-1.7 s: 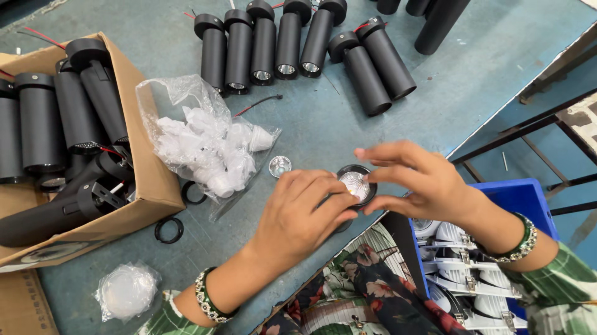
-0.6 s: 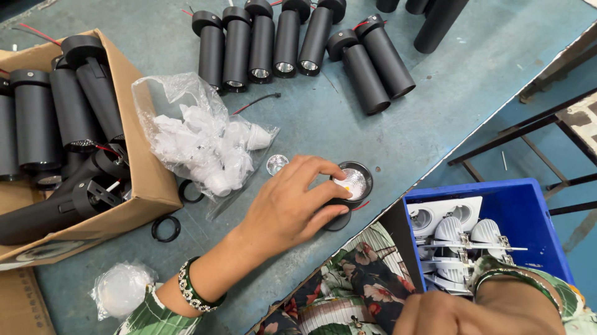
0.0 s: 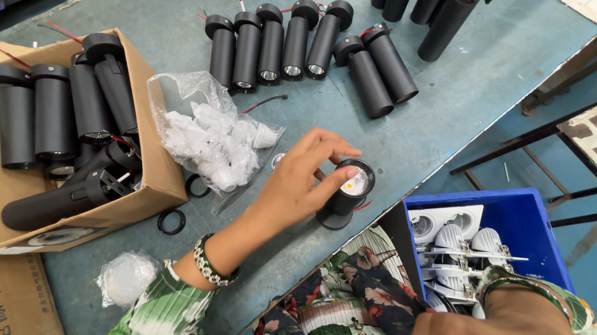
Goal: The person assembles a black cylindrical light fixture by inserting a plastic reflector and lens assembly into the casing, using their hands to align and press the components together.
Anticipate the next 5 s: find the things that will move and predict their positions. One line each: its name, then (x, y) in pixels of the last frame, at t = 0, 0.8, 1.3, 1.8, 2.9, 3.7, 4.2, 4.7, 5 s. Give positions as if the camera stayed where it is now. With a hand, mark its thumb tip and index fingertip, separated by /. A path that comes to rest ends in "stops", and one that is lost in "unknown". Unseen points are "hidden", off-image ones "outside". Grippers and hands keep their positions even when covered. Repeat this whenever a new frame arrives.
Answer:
black cylindrical light fixture: (346, 193) (347, 193) (348, 200) (353, 205) (353, 211) (355, 217) (356, 217) (354, 222) (355, 209)
silver faceted reflector cup: (354, 180) (353, 179) (357, 189) (352, 183) (355, 205) (358, 213) (359, 212) (356, 217) (356, 206)
left hand: (351, 174)/(355, 155) (350, 163)/(349, 156) (359, 169)/(349, 168) (337, 179)/(334, 167) (347, 193)/(347, 181) (346, 227)/(358, 216) (354, 196)/(350, 193) (357, 200)/(341, 199) (347, 202)/(334, 192)
right hand: outside (348, 212)/(375, 173) (348, 211)/(367, 197) (368, 197)/(369, 183) (345, 230)/(362, 219) (351, 240)/(371, 222) (357, 240)/(377, 218) (358, 240)/(367, 228) (374, 224)/(373, 203)

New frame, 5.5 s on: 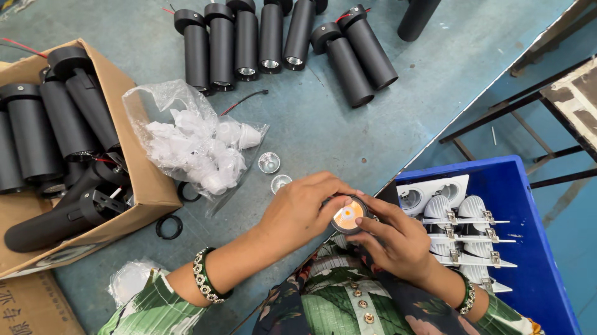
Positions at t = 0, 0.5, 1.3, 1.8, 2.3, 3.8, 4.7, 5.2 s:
black cylindrical light fixture: (347, 218) (349, 224) (360, 203) (350, 197) (347, 190) (344, 186) (356, 200) (353, 190)
silver faceted reflector cup: (348, 214) (349, 219) (367, 211) (354, 194) (351, 188) (347, 178) (357, 167) (358, 184)
left hand: (347, 201)/(349, 194) (347, 203)/(341, 199) (363, 196)/(352, 194) (347, 191)/(338, 182) (338, 179)/(334, 176) (336, 185)/(332, 161) (357, 195)/(342, 152) (360, 208)/(347, 167)
right hand: (351, 236)/(360, 217) (357, 234)/(354, 225) (365, 229)/(374, 222) (370, 208)/(368, 200) (366, 204)/(370, 191) (343, 204)/(355, 164) (372, 201)/(355, 164) (348, 202)/(352, 159)

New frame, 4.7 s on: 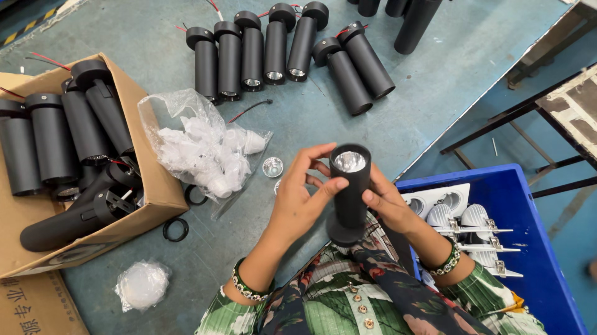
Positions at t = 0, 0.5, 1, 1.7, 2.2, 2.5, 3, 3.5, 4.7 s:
black cylindrical light fixture: (350, 193) (347, 184) (345, 185) (353, 202) (342, 194) (340, 193) (342, 202) (344, 199) (340, 197)
silver faceted reflector cup: (350, 162) (352, 179) (350, 180) (348, 182) (346, 183) (343, 185) (344, 195) (348, 193) (344, 190)
left hand: (349, 185)/(334, 146) (353, 200)/(340, 159) (349, 209)/(329, 150) (386, 207)/(360, 129) (332, 177)/(336, 164) (347, 188)/(343, 162) (354, 201)/(343, 172) (342, 176)/(343, 171) (339, 178)/(336, 173)
right hand: (366, 194)/(349, 161) (344, 199)/(347, 157) (333, 207)/(333, 173) (345, 229)/(331, 197) (343, 207)/(358, 159) (340, 208)/(359, 176) (341, 220)/(360, 190) (343, 212)/(361, 195) (343, 212)/(357, 196)

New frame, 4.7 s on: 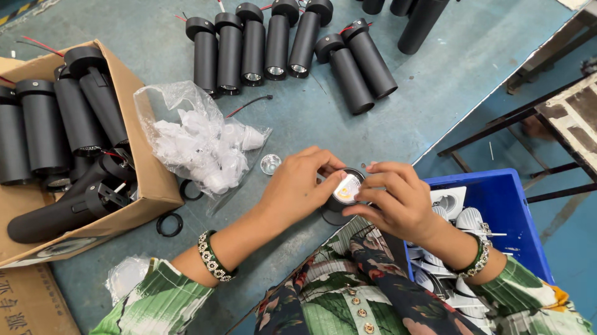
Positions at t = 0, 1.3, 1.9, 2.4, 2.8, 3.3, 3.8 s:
black cylindrical light fixture: (343, 195) (341, 197) (342, 201) (348, 193) (358, 191) (370, 185) (370, 186)
silver faceted reflector cup: (348, 188) (345, 191) (347, 194) (344, 185) (359, 191) (377, 191) (377, 192)
left hand: (342, 176)/(340, 170) (335, 181)/(328, 179) (344, 177)/(333, 177) (335, 184)/(329, 169) (350, 177)/(348, 172) (368, 184)/(366, 168) (370, 181)/(365, 174)
right hand: (346, 211)/(361, 195) (348, 210)/(355, 201) (343, 214)/(350, 202) (367, 199)/(359, 179) (356, 213)/(369, 188) (370, 218)/(388, 187) (374, 214)/(388, 202)

